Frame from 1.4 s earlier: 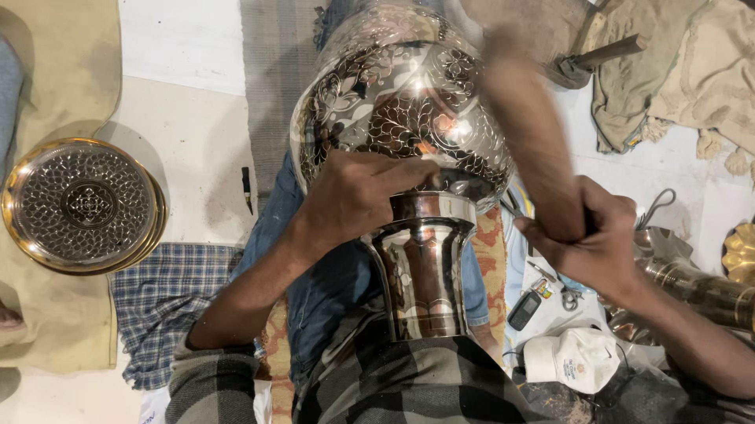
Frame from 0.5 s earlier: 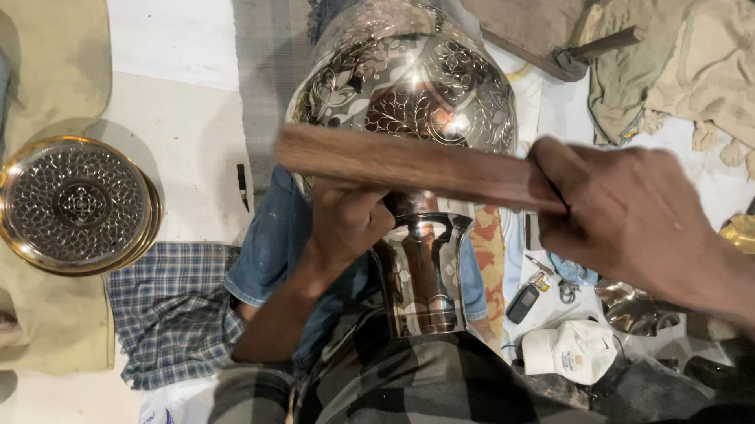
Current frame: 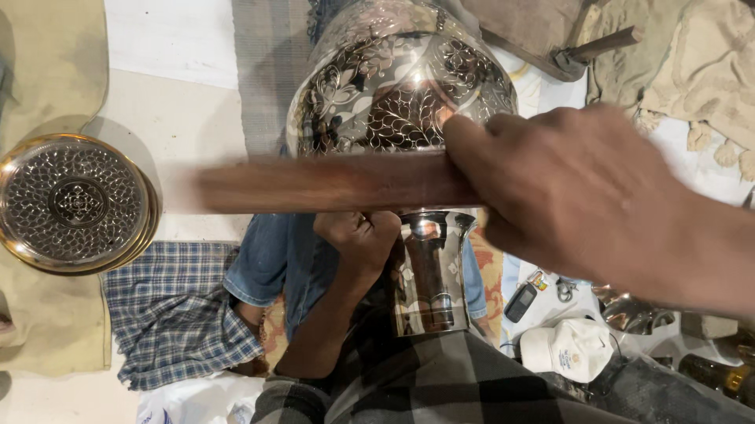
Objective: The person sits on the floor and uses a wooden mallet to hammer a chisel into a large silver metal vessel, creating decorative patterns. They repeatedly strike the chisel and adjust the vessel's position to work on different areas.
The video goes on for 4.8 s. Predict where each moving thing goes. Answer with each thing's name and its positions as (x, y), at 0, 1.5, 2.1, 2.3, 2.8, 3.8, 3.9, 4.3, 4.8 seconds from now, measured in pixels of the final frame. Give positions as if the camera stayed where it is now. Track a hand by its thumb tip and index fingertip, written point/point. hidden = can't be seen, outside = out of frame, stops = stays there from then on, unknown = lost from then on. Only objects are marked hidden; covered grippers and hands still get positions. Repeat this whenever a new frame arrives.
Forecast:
wooden mallet stick: (348, 184) (554, 183) (301, 193) (307, 192) (329, 187) (469, 165) (491, 166) (460, 152) (482, 153)
left hand: (369, 201)/(373, 206) (358, 181)/(345, 167) (358, 199)/(363, 198) (355, 187)/(359, 195) (359, 194)/(368, 189) (388, 173)/(434, 170) (387, 187)/(424, 162) (368, 172)/(390, 153) (399, 188)/(404, 166)
right hand: (510, 179)/(506, 171) (503, 232)/(514, 228) (447, 176)/(453, 144) (422, 163)/(439, 140) (481, 175)/(481, 140) (541, 214)/(549, 179) (549, 216)/(553, 184) (536, 222)/(541, 187) (540, 203)/(553, 181)

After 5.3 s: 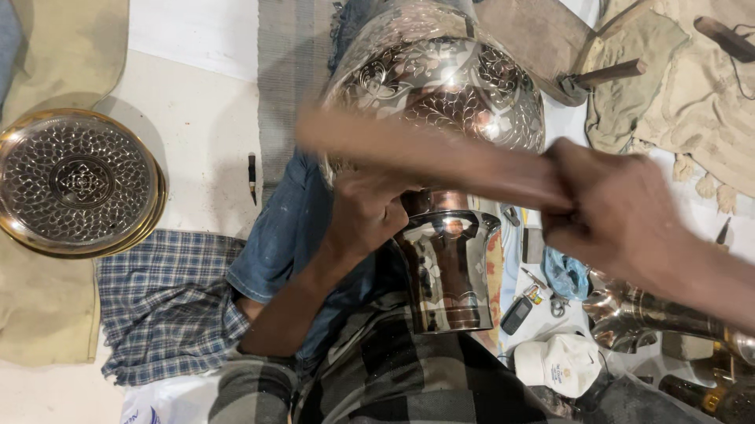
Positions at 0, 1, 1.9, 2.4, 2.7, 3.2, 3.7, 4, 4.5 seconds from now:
large engraved silver vessel: (434, 141) (434, 141) (439, 152) (448, 152) (452, 148) (451, 143) (455, 146) (452, 154) (446, 164)
wooden mallet stick: (442, 161) (339, 195) (581, 345) (566, 365) (560, 354) (519, 363) (555, 361) (606, 350) (590, 325)
small metal chisel: hidden hidden (364, 312) (374, 315) (371, 311) (383, 345) (370, 292) (345, 288) (432, 253)
left hand: (391, 194)/(419, 175) (383, 201)/(383, 221) (384, 308)/(370, 293) (394, 311)/(380, 295) (387, 352)/(383, 298) (387, 374)/(402, 319) (394, 308)/(381, 280) (372, 329)/(351, 283) (441, 265)/(448, 244)
right hand: (562, 200)/(568, 187) (447, 179)/(460, 144) (523, 359)/(512, 325) (497, 373)/(502, 339) (517, 360)/(539, 314) (497, 399)/(529, 337) (495, 399)/(512, 339) (531, 387)/(531, 330) (537, 338)/(506, 306)

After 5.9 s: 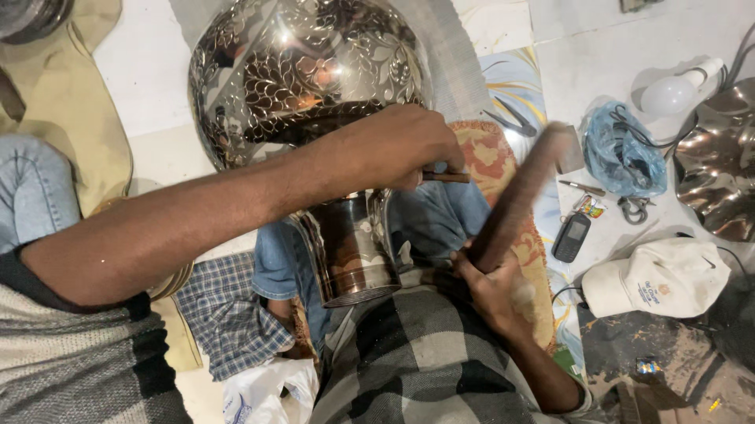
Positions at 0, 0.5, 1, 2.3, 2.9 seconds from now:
wooden mallet stick: (517, 203) (515, 153) (483, 144) (475, 161) (462, 132)
small metal chisel: (441, 177) (432, 163) (430, 163) (430, 168) (426, 153)
left hand: (415, 165)/(456, 165) (401, 165)/(444, 152) (400, 173)/(441, 151) (398, 163)/(447, 155) (387, 165)/(434, 145)
right hand: (455, 255)/(466, 248) (473, 225)/(484, 210) (466, 220)/(479, 204) (464, 225)/(475, 216) (473, 213)/(480, 196)

